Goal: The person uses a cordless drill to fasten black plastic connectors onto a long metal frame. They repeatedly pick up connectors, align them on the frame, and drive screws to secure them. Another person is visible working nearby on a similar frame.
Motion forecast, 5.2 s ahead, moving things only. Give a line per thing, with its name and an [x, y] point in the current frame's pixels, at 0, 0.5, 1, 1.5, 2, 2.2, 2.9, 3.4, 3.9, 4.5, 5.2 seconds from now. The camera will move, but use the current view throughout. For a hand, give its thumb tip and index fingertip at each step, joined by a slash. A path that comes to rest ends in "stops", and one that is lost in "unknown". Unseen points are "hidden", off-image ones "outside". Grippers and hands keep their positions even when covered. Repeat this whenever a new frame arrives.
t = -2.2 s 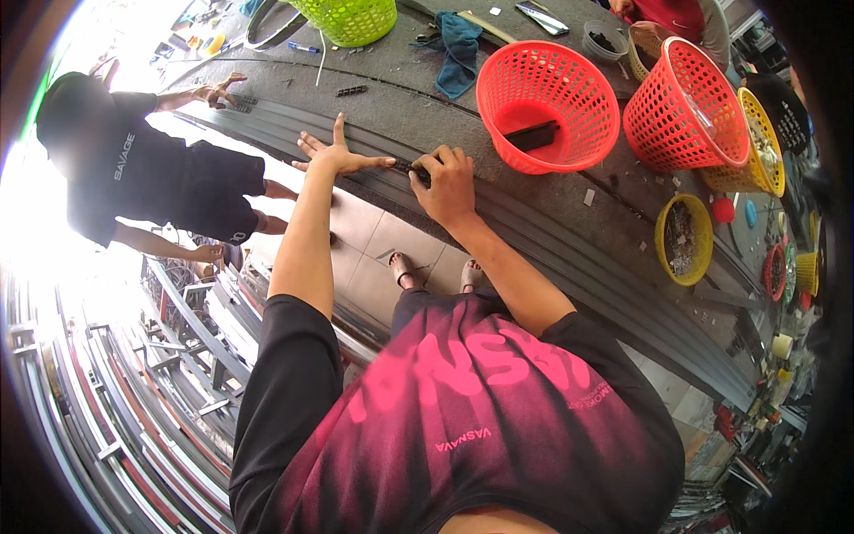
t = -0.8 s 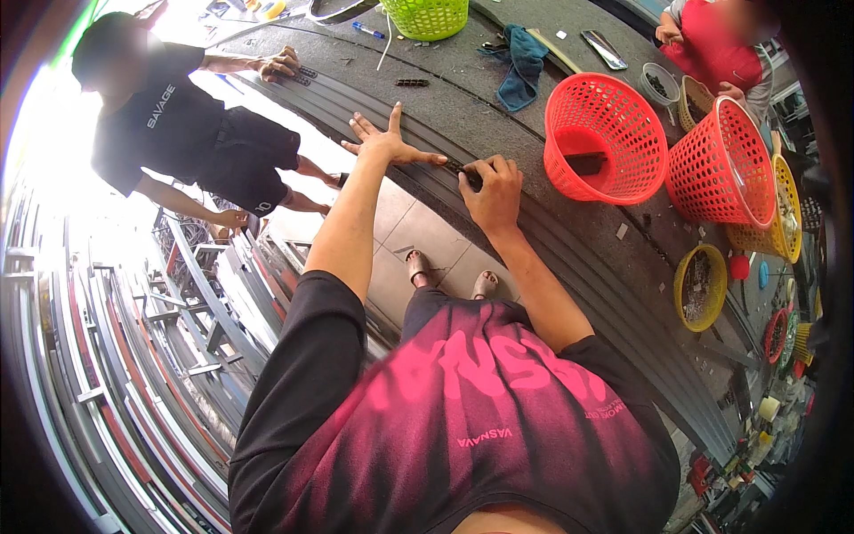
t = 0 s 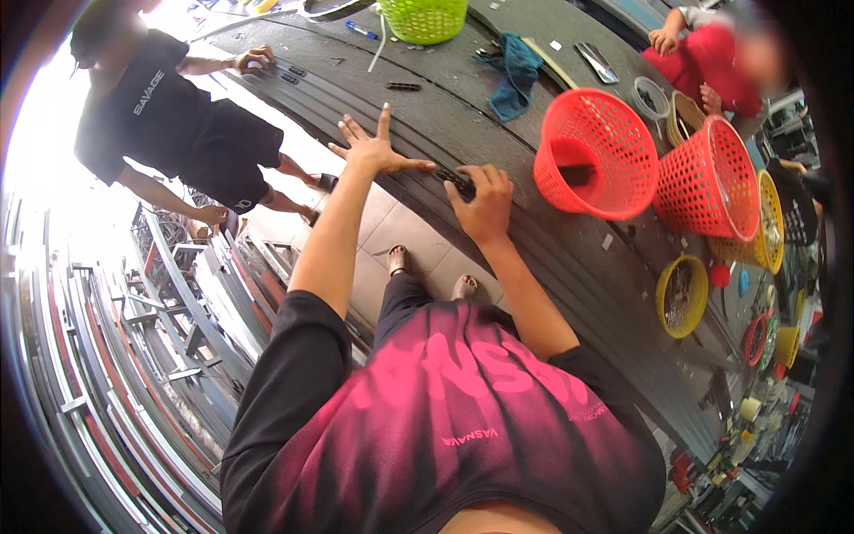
black plastic connector: [403, 87] [403, 87] [403, 87] [410, 96] [498, 205] [476, 179] [461, 173] [459, 167] stops
left hand: [430, 167]/[380, 107] [417, 160]/[390, 116] [397, 169]/[391, 118] [388, 166]/[382, 121] [383, 140]/[385, 114] [413, 144]/[419, 124] [425, 151]/[426, 140] [426, 152]/[427, 141] [432, 150]/[431, 139] [431, 150]/[430, 137] [392, 140]/[338, 71]
right hand: [451, 183]/[460, 172] [471, 159]/[476, 153] [431, 137]/[435, 127] [417, 108]/[421, 97] [495, 214]/[506, 210] [475, 194]/[485, 186] [464, 186]/[470, 177] [461, 187]/[473, 172] [463, 190]/[469, 177] [461, 187]/[469, 173] [458, 183]/[471, 169]

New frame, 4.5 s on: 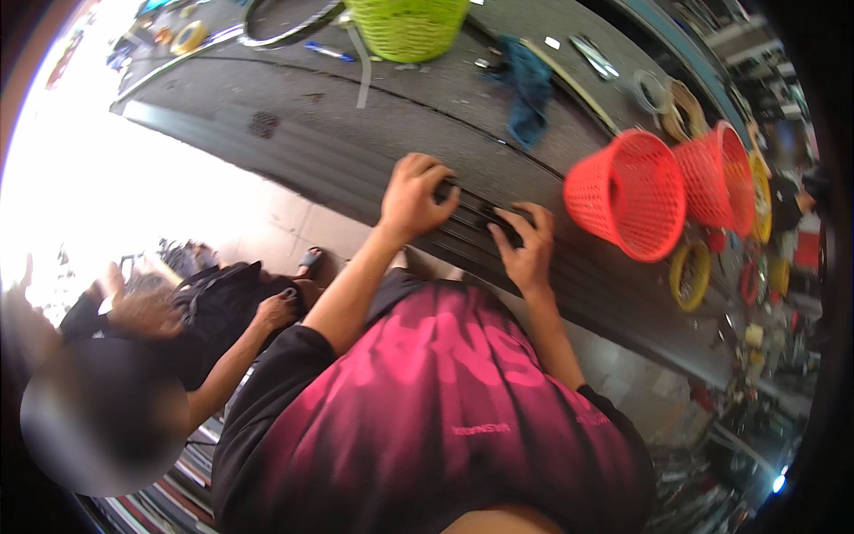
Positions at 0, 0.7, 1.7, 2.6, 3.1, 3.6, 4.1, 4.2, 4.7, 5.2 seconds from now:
left hand: [453, 190]/[450, 175] [406, 186]/[325, 116] [364, 176]/[287, 119] [361, 177]/[294, 117] [362, 173]/[287, 114] [369, 178]/[347, 131] [367, 178]/[365, 147] [368, 178]/[366, 151] [385, 181]/[360, 163] [468, 226]/[396, 152]

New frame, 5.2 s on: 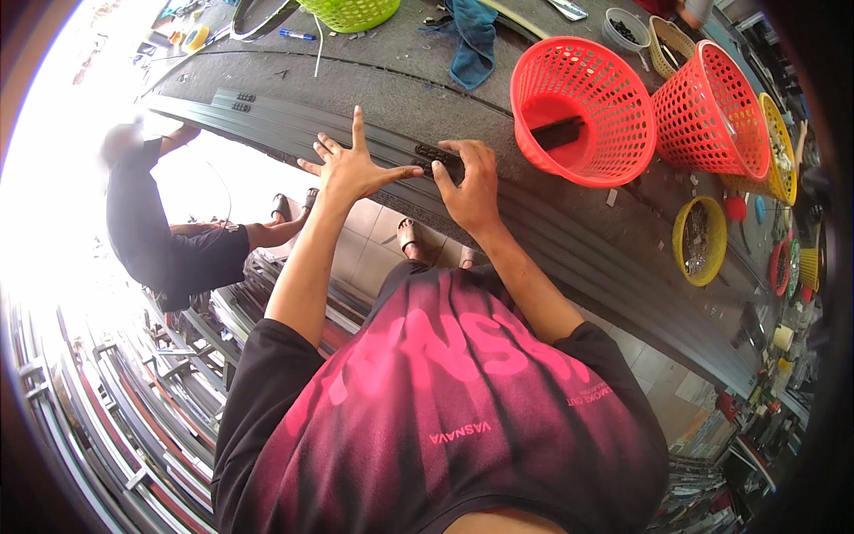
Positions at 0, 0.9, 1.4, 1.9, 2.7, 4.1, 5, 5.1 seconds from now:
black plastic connector: [427, 167] [429, 166] [441, 176] [444, 176] [452, 178] stops
black plastic connector: [432, 152] [432, 154] [446, 159] [451, 161] [457, 165] stops
right hand: [439, 164]/[444, 146] [435, 172]/[436, 152] [444, 179]/[446, 158] [448, 182]/[450, 160] [452, 181]/[454, 160] [462, 175]/[474, 147] [390, 82]/outside [378, 61]/outside

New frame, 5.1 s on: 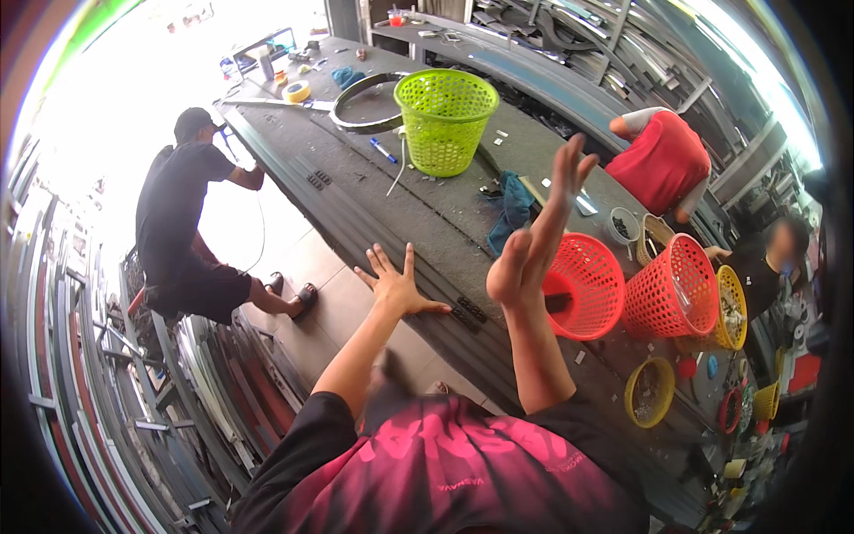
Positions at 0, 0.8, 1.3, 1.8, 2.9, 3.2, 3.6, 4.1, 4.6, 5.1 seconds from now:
left hand: [449, 314]/[405, 244] [448, 296]/[411, 239] [335, 285]/[312, 250] [305, 376]/[295, 371] [333, 378]/[331, 374] [359, 391]/[357, 380] outside outside [629, 489]/[639, 485] [664, 497]/[669, 489]
right hand: [517, 235]/[567, 147] [419, 203]/[463, 51] [209, 157]/[228, 38] unknown

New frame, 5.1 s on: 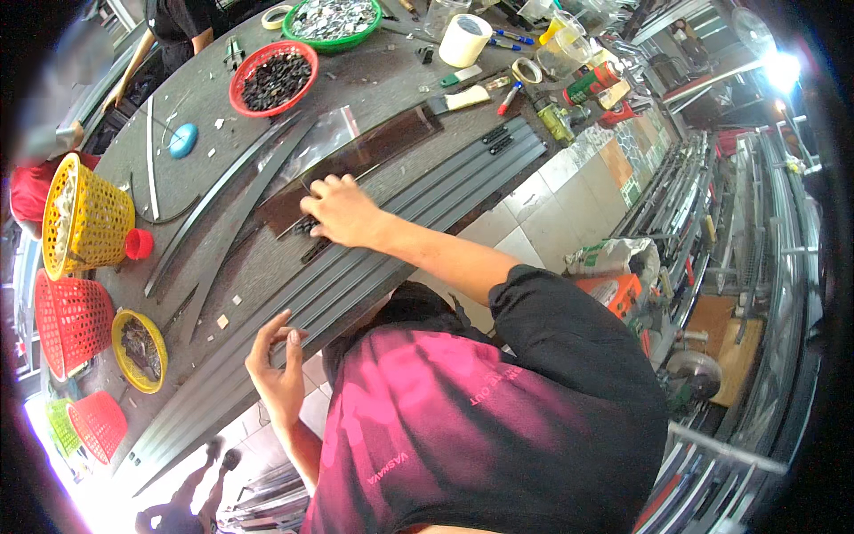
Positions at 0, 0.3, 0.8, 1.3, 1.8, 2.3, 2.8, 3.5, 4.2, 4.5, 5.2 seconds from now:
small bunch of black plastic connectors: [318, 203] [314, 210] [438, 110] [491, 113] [488, 123] [491, 106] [491, 109] [494, 109] [495, 108] [501, 108] [469, 118]
left hand: [295, 334]/[289, 312] [393, 301]/[384, 278] [438, 272]/[397, 275] [460, 176]/[378, 187] [461, 180]/[370, 202] [455, 184]/[362, 207] [456, 181]/[364, 209] [382, 222]/[339, 247] [362, 258]/[319, 282] [360, 252]/[265, 295] [365, 249]/[271, 286]
right hand: [316, 233]/[312, 210] [313, 223]/[311, 207] [434, 93]/[419, 92] [483, 131]/[472, 120] [484, 139]/[468, 126] [479, 114]/[470, 113] [478, 118]/[470, 116] [481, 117]/[472, 116] [482, 117]/[475, 118] [486, 119]/[478, 115] [460, 126]/[447, 120]

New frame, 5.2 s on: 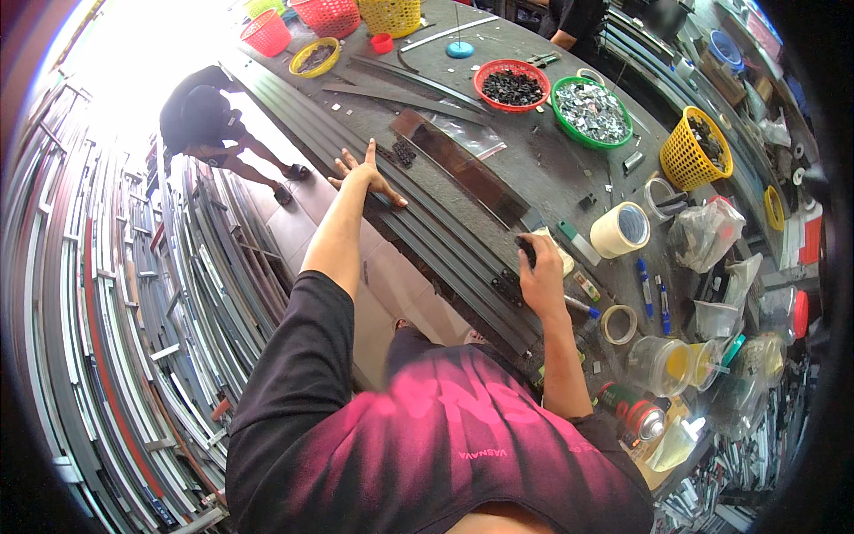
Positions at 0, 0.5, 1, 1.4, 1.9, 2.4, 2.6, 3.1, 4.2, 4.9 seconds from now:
small bunch of black plastic connectors: [526, 250] [484, 217] [353, 114] [355, 127] [362, 143] stops
left hand: [404, 204]/[368, 140] [400, 179]/[359, 136] [399, 197]/[377, 186] [395, 202]/[379, 190] [391, 202]/[377, 193] [387, 198]/[371, 190] [384, 200]/[373, 191] [390, 201]/[375, 192] [382, 202]/[370, 189] [379, 205]/[369, 189]
right hand: [523, 252]/[523, 236] [472, 218]/[476, 208] [345, 123]/[351, 114] [348, 134]/[353, 126] [357, 152]/[368, 143] [358, 153]/[368, 145] [358, 152]/[368, 146] [358, 154]/[369, 147] [357, 142]/[368, 132] [362, 141]/[369, 138]

